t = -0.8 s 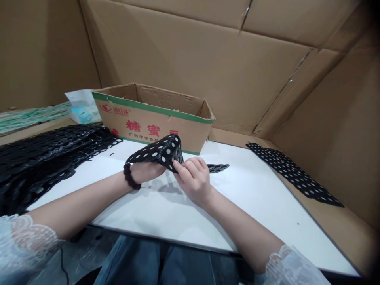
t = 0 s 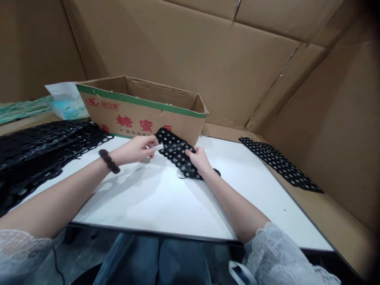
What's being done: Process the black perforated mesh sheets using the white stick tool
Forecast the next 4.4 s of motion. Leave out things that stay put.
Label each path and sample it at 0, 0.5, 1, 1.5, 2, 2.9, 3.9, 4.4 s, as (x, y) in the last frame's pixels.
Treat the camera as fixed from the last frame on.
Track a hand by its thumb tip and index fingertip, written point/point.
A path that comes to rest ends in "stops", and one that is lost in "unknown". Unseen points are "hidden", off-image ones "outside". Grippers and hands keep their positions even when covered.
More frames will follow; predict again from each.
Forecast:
black perforated mesh sheet: (180, 155) (180, 154) (178, 154) (171, 151) (167, 149) (188, 160) (183, 163) (183, 164)
white stick tool: (156, 148) (164, 152) (163, 157) hidden hidden (160, 154) (156, 153) (156, 156)
left hand: (156, 150)/(158, 152) (164, 155)/(160, 159) (165, 157)/(158, 163) (162, 158)/(163, 160) (161, 156)/(163, 156) (165, 156)/(158, 163) (157, 156)/(149, 161) (158, 159)/(149, 163)
right hand: (185, 149)/(185, 153) (184, 147)/(188, 152) (180, 148)/(185, 154) (172, 158)/(167, 158) (170, 162)/(164, 158) (192, 146)/(193, 149) (177, 156)/(180, 157) (179, 160)/(179, 160)

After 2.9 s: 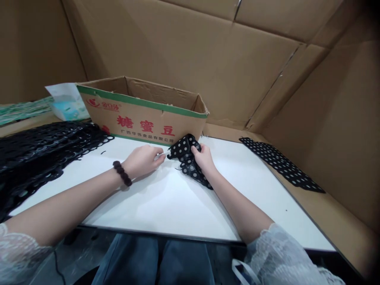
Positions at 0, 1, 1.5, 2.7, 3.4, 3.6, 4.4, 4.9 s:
black perforated mesh sheet: (188, 160) (184, 164) (183, 165) (187, 173) (191, 177) (190, 179) (190, 181) (190, 182)
left hand: (166, 156)/(158, 163) (158, 157)/(150, 162) (159, 160)/(150, 163) (168, 161)/(165, 159) (171, 161)/(169, 159) (172, 162)/(170, 160) (172, 162)/(174, 161) (169, 164)/(172, 163)
right hand: (192, 146)/(193, 149) (178, 157)/(181, 157) (180, 160)/(180, 160) (176, 156)/(173, 154) (173, 159)/(173, 152) (173, 160)/(174, 152) (174, 161)/(173, 156) (174, 163)/(174, 161)

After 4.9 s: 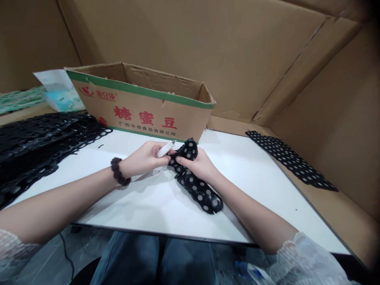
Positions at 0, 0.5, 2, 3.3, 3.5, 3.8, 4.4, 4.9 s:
white stick tool: (163, 150) (163, 148) (172, 151) (173, 150) (172, 149) (156, 136) (160, 141) (158, 140)
left hand: (171, 160)/(173, 159) (174, 153)/(172, 153) (167, 153)/(164, 157) (173, 150)/(167, 162) (166, 145)/(160, 157) (168, 140)/(162, 136) (174, 151)/(166, 142) (172, 151)/(164, 142)
right hand: (176, 158)/(176, 156) (180, 154)/(178, 150) (181, 151)/(181, 149) (186, 147)/(188, 146) (188, 147)/(189, 145) (184, 147)/(185, 144) (181, 149)/(181, 146) (181, 150)/(180, 145)

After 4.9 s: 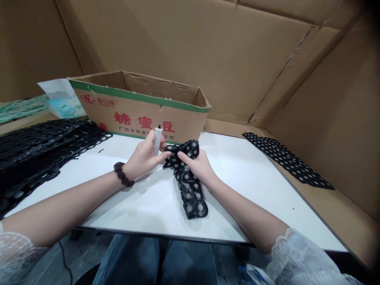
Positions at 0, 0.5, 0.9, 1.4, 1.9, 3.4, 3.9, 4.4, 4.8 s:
black perforated mesh sheet: (189, 180) (188, 182) (189, 182) (191, 183) (190, 178) (188, 195) stops
white stick tool: (157, 143) (159, 147) (160, 147) (158, 146) (155, 146) (160, 145) (163, 152) stops
left hand: (170, 154)/(163, 145) (171, 155)/(164, 150) (171, 155)/(164, 152) (172, 152)/(164, 149) (169, 149)/(162, 144) (161, 149)/(162, 145) (159, 153)/(161, 151) (162, 156)/(156, 155) (159, 153)/(155, 153)
right hand: (179, 152)/(178, 148) (178, 153)/(179, 152) (178, 153)/(178, 153) (178, 152)/(178, 150) (182, 149)/(191, 148) (174, 159)/(174, 158) (174, 161)/(174, 159) (174, 161)/(175, 162) (175, 161)/(176, 163)

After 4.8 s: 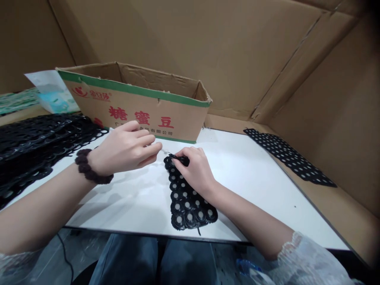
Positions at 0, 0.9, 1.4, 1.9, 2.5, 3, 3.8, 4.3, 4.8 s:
white stick tool: (163, 151) (163, 153) (167, 156) (162, 152) (163, 152) (168, 156) (147, 127) (145, 135) (146, 136)
left hand: (157, 151)/(153, 150) (161, 154)/(158, 155) (163, 153)/(161, 157) (160, 151)/(153, 152) (163, 153)/(155, 153) (160, 151)/(157, 154) (156, 134)/(163, 138) (159, 146)/(157, 144) (161, 149)/(159, 146)

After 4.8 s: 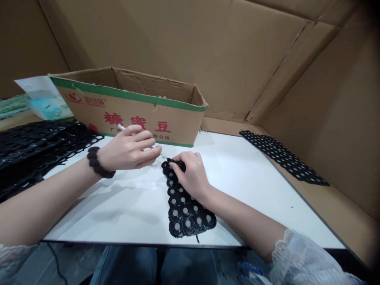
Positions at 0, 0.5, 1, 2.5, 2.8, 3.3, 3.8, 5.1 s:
white stick tool: (142, 142) (143, 143) (129, 131) (143, 144) (145, 145) (140, 141) (143, 144) (141, 145)
left hand: (158, 154)/(156, 152) (157, 153)/(159, 155) (153, 148)/(154, 145) (159, 154)/(161, 155) (160, 155)/(160, 156) (157, 154)/(157, 151) (159, 156)/(158, 155) (154, 149)/(157, 153)

